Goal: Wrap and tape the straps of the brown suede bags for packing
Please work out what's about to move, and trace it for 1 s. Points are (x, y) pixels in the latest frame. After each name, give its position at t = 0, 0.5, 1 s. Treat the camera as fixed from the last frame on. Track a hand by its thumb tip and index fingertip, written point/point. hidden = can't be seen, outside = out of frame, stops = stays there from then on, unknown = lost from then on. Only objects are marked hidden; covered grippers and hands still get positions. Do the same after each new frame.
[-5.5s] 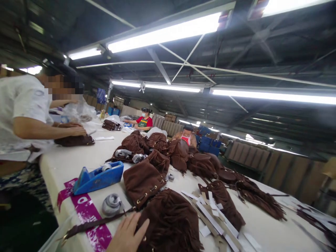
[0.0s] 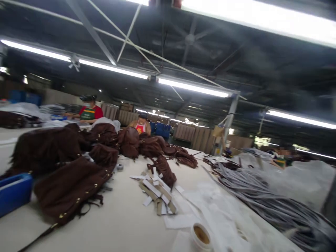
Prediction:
brown suede drawstring bag: (71, 189) (73, 188) (80, 184)

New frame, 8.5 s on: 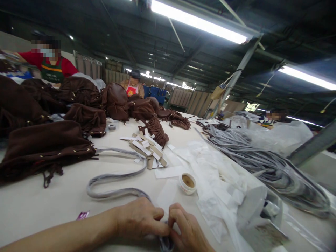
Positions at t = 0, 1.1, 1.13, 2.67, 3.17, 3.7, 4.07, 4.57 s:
long gray wrapped strap: (113, 193) (106, 200) (106, 200) hidden (105, 194) (91, 220) (87, 229) (86, 235)
left hand: (156, 230)/(163, 230) (153, 245)/(159, 243) (153, 244)/(159, 243) unknown
right hand: (173, 227)/(170, 228) (170, 226)/(167, 234) (169, 225)/(168, 231) unknown

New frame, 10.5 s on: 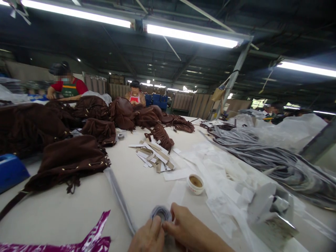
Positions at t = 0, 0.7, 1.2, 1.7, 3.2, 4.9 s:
long gray wrapped strap: (160, 217) (150, 211) (146, 216) (146, 204) (122, 177) (114, 162)
left hand: (158, 234)/(164, 231) (152, 222)/(153, 227) (138, 221)/(145, 225) unknown
right hand: (167, 220)/(168, 216) (157, 209)/(156, 203) (152, 207)/(151, 208) (154, 204)/(151, 202) (139, 173)/(137, 183) (145, 148)/(143, 152)

